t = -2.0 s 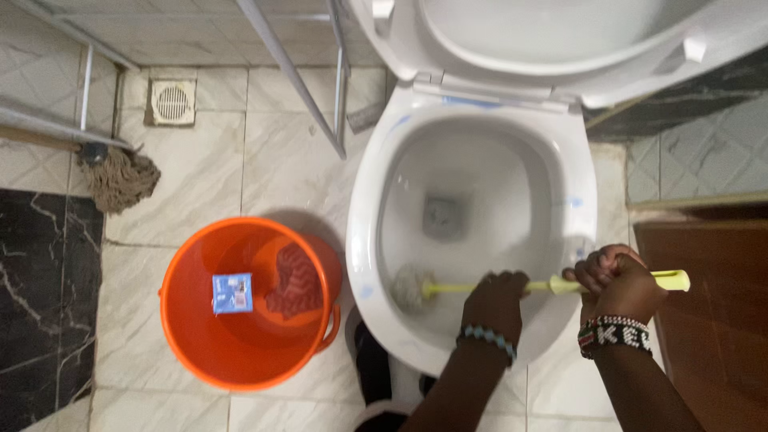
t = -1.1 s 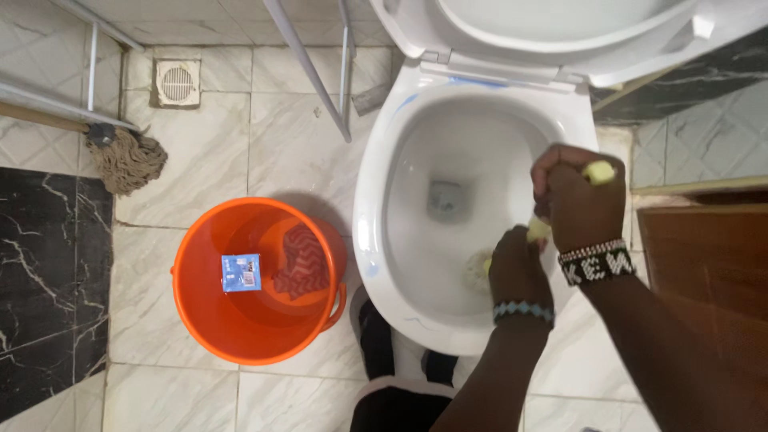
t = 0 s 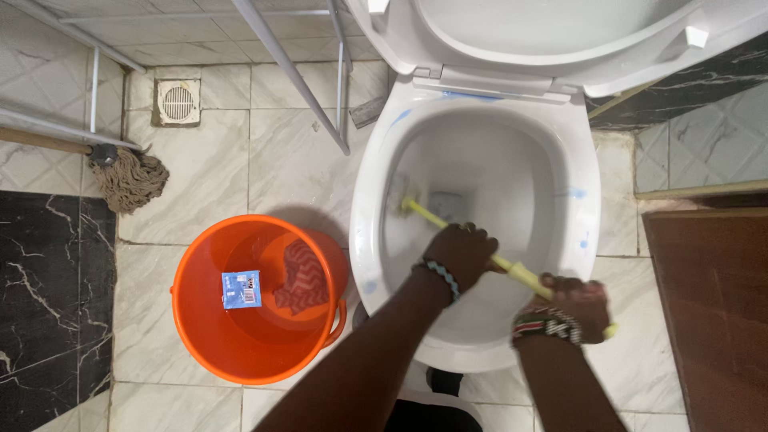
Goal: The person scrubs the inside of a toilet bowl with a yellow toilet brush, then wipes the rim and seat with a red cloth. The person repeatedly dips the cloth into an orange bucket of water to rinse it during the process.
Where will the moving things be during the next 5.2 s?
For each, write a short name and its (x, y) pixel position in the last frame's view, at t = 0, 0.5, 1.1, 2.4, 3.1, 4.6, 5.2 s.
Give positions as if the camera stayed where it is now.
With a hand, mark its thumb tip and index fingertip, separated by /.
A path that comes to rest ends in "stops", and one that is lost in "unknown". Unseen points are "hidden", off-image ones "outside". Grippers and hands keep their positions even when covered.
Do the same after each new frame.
yellow toilet brush: (502, 263) (512, 277) (487, 255) (473, 201) (484, 194) (592, 244) (543, 209)
left hand: (499, 268)/(481, 257) (514, 287)/(495, 275) (482, 264)/(474, 251) (468, 207)/(464, 187) (474, 213)/(466, 191) (575, 270)/(545, 234) (524, 227)/(524, 231)
right hand: (599, 311)/(597, 308) (600, 267)/(589, 279) (579, 325)/(535, 307) (485, 265)/(473, 261) (478, 259)/(469, 256) (642, 258)/(596, 229) (539, 182)/(535, 202)

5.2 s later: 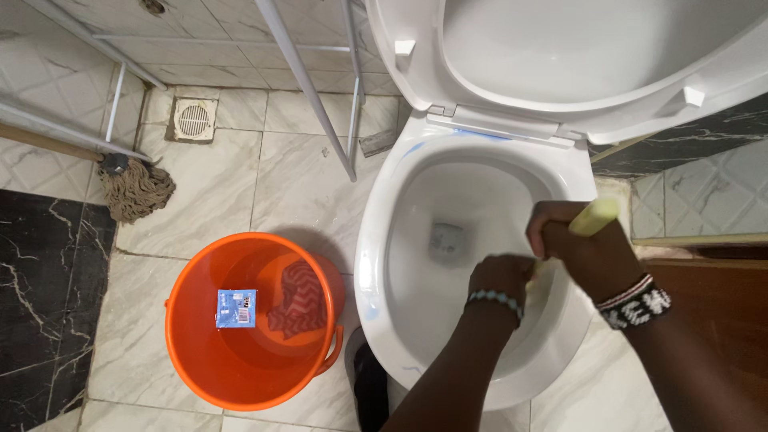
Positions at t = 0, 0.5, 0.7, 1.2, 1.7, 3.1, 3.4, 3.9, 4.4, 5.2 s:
yellow toilet brush: (546, 258) (559, 254) (541, 278) (548, 270) (564, 266) (543, 292) (546, 313) (526, 310) (510, 296) (526, 290)
left hand: (526, 273)/(526, 277) (522, 284)/(525, 285) (519, 311)/(511, 309) (537, 292)/(523, 267) (547, 272)/(548, 252) (530, 299)/(525, 296) (531, 314)/(520, 314) (507, 305)/(498, 317) (497, 287)/(489, 301) (515, 293)/(520, 286)
right hand: (544, 234)/(540, 252) (536, 244)/(532, 263) (552, 227)/(552, 244) (575, 211)/(569, 230) (603, 231)/(593, 249) (582, 255)/(572, 278) (603, 276)/(590, 287) (577, 277)/(577, 285) (549, 255)/(547, 264) (564, 271)/(550, 277)

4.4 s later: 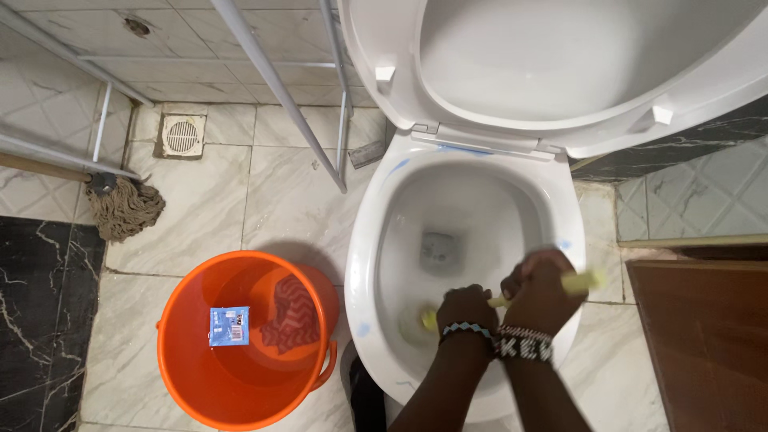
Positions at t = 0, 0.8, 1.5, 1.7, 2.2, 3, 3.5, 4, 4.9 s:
yellow toilet brush: (499, 301) (515, 295) (620, 347) (698, 329) outside (623, 221) (611, 214) (586, 225) (513, 258)
left hand: (487, 292)/(480, 306) (504, 298)/(509, 291) (596, 308)/(605, 310) (680, 346)/(679, 321) outside (647, 274)/(636, 229) (619, 258)/(615, 218) (576, 191)/(629, 187) (287, 262)/(329, 241)
right hand: (535, 261)/(533, 270) (551, 276)/(537, 282) (655, 294)/(645, 303) (664, 267)/(652, 273) (734, 212)/(710, 209) (653, 228)/(636, 226) (637, 213)/(627, 214) (744, 208)/(689, 178) (359, 234)/(345, 221)

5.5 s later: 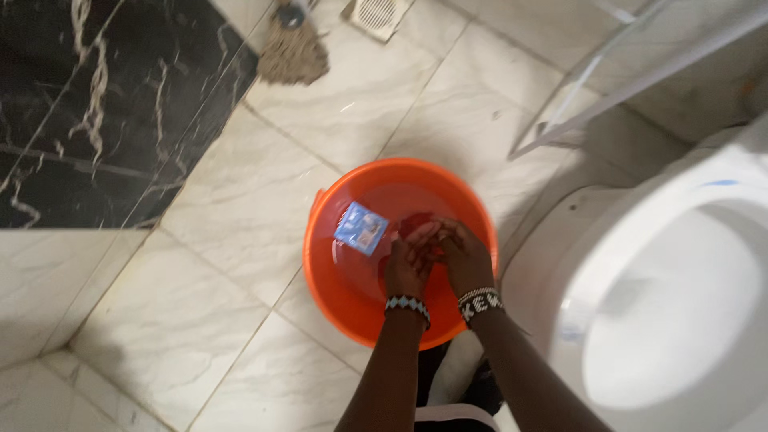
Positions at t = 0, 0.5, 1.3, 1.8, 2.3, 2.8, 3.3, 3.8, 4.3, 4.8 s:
red patterned cloth: (414, 230) (414, 230) (443, 237) (479, 266) (492, 252) (469, 248) (481, 217) outside outside outside
left hand: (392, 233)/(427, 227) (392, 227)/(416, 226) (432, 233)/(448, 239) (458, 226)/(476, 234) (497, 229)/(513, 225) (490, 248)/(495, 260) (488, 230)/(489, 235) (691, 270)/(740, 213) (705, 273)/(721, 186) (713, 262)/(722, 182)
right hand: (443, 237)/(435, 223) (421, 237)/(420, 228) (452, 253)/(451, 243) (490, 239)/(469, 247) (474, 185)/(445, 189) (448, 205)/(447, 206) (465, 202)/(464, 191) (760, 229)/outside outside outside

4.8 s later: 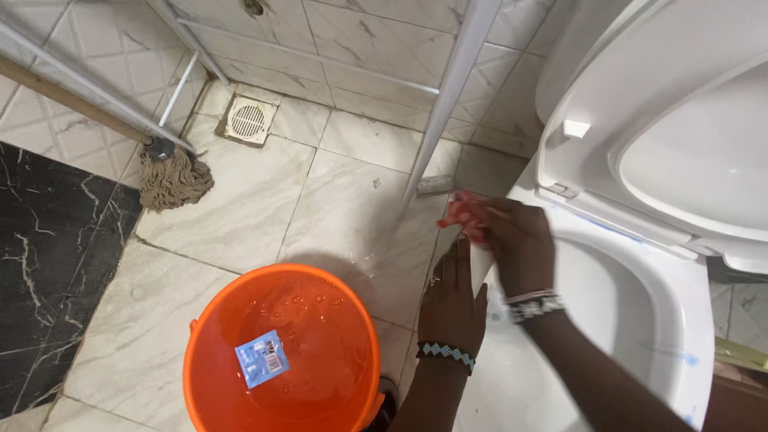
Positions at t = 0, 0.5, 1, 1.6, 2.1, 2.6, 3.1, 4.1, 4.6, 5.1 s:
red patterned cloth: (468, 216) (682, 293) (491, 226) (446, 313) (458, 313) (460, 412) outside (681, 391) (704, 428) (689, 419)
left hand: (486, 288)/(459, 237) (489, 285)/(463, 235) (476, 273)/(468, 237) (430, 256)/(441, 249) (450, 280)/(457, 251) (479, 307)/(449, 256) outside/(498, 418) (683, 420)/(667, 381) (682, 402)/(656, 383) (652, 420)/(638, 410)
right hand: (488, 227)/(478, 206) (712, 313)/(716, 293) (510, 250)/(500, 223) (444, 351)/(447, 318) (422, 362)/(443, 315) (466, 431)/(473, 385) outside (682, 399)/(721, 360) (733, 423)/(720, 402) outside/(734, 427)

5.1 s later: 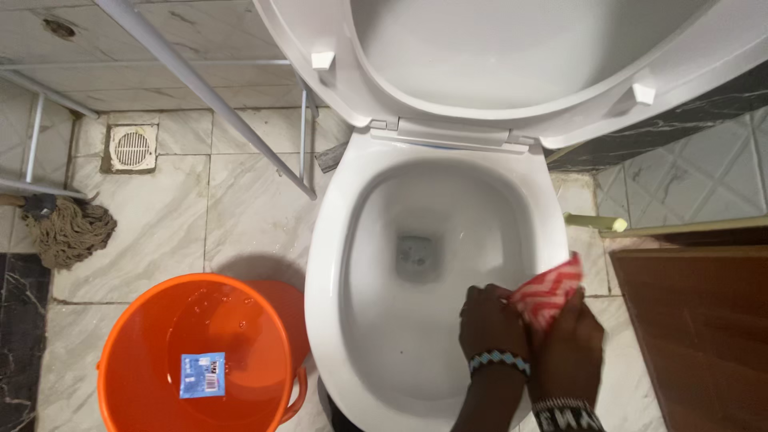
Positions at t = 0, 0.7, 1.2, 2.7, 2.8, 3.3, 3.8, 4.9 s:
red patterned cloth: (548, 294) (550, 294) (527, 192) (334, 168) (312, 192) (454, 175) (324, 180) (397, 169)
left hand: (517, 306)/(508, 301) (527, 313)/(526, 290) (513, 250)/(515, 222) (329, 219)/(303, 192) (338, 224)/(309, 209) (347, 238)/(305, 200) stops
right hand: (528, 315)/(582, 288) (535, 283)/(576, 278) (504, 209)/(557, 185) (332, 176)/(320, 161) (312, 196)/(304, 181) (449, 183)/(439, 151) (342, 156)/(333, 150) (409, 134)/(406, 140)

